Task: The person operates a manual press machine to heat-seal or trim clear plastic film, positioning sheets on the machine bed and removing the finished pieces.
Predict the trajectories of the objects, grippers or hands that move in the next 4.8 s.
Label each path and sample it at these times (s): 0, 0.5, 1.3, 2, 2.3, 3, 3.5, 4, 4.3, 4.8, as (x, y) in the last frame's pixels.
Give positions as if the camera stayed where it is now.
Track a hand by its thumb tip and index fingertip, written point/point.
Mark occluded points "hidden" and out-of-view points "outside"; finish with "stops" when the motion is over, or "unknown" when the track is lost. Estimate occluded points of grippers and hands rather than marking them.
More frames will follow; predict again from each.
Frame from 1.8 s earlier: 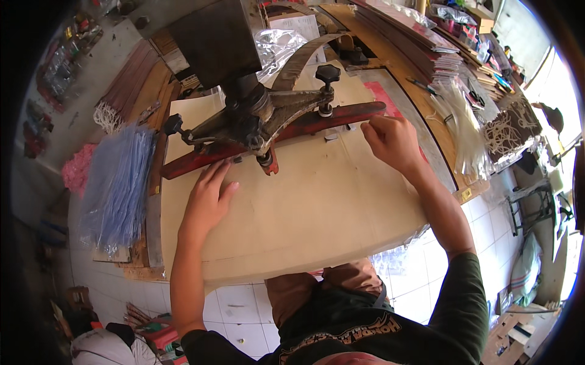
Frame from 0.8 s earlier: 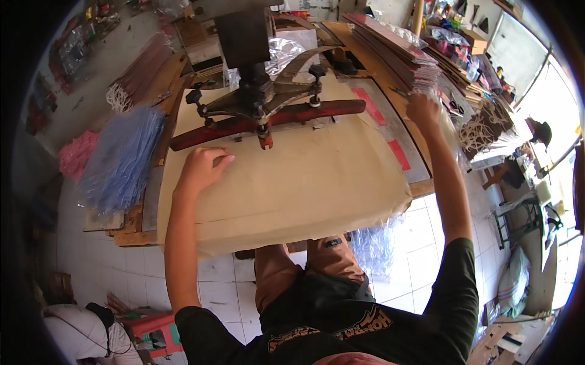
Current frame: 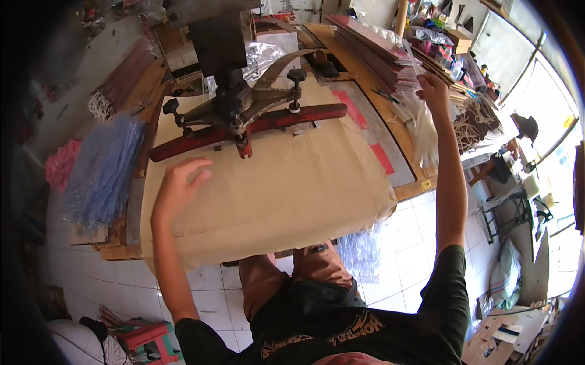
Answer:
clear plastic strip: (416, 69) (272, 199) (262, 174) (273, 162) (273, 169) stops
left hand: (207, 173)/(207, 161) (234, 186)/(247, 171) (198, 192)/(206, 176) (243, 159)/(235, 148) (245, 158)/(238, 151) (244, 171)/(243, 162) (244, 174)/(244, 158) stops
right hand: (420, 78)/(417, 77) (291, 208)/(283, 205) (332, 145)/(328, 146) (295, 149)/(299, 140) (289, 144)/(292, 141) (291, 157)/(288, 140) stops

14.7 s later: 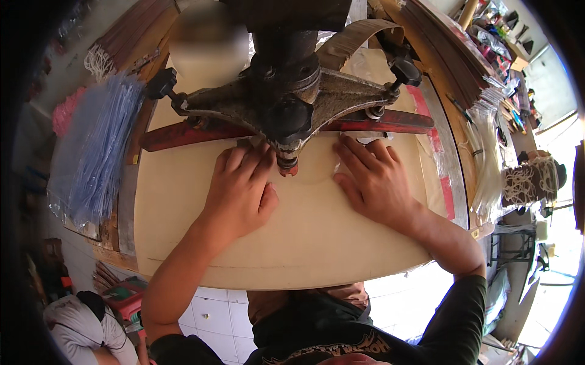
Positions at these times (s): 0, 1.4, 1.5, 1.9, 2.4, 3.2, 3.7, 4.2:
right hand: (341, 177)/(343, 147) (345, 175)/(343, 144) (345, 176)/(343, 144) (345, 176)/(344, 144) (346, 176)/(343, 143) (346, 176)/(343, 143) (343, 182)/(340, 158) (344, 181)/(340, 159)

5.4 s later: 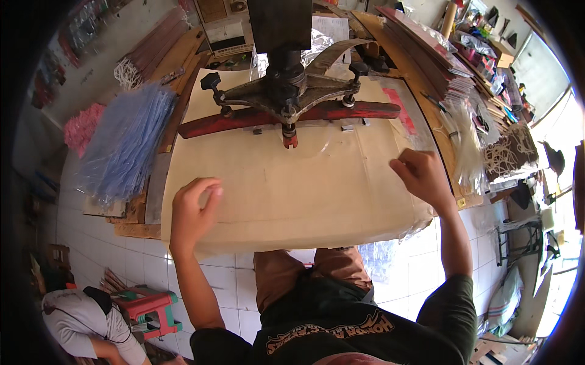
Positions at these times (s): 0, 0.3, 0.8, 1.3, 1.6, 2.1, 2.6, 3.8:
left hand: (217, 190)/(215, 184) (191, 195)/(191, 192) (192, 196)/(192, 194) (193, 199)/(192, 197) stops
right hand: (393, 162)/(403, 168) (416, 173)/(418, 183) (426, 173)/(424, 184) (427, 177)/(425, 189) stops

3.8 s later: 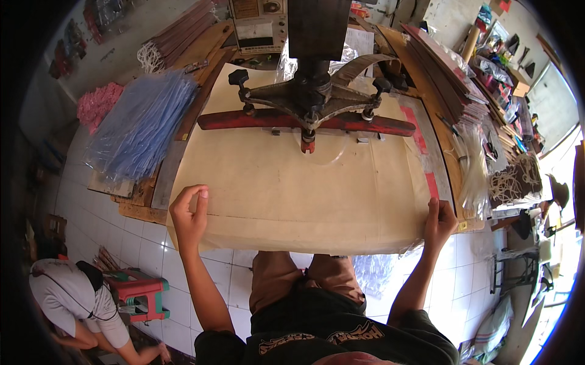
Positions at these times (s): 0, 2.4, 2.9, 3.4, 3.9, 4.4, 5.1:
right hand: (434, 197)/(431, 211) (435, 197)/(431, 210) (435, 197)/(431, 210) (435, 196)/(431, 209) (435, 195)/(431, 208) (434, 193)/(431, 203) (373, 164)/(376, 155)

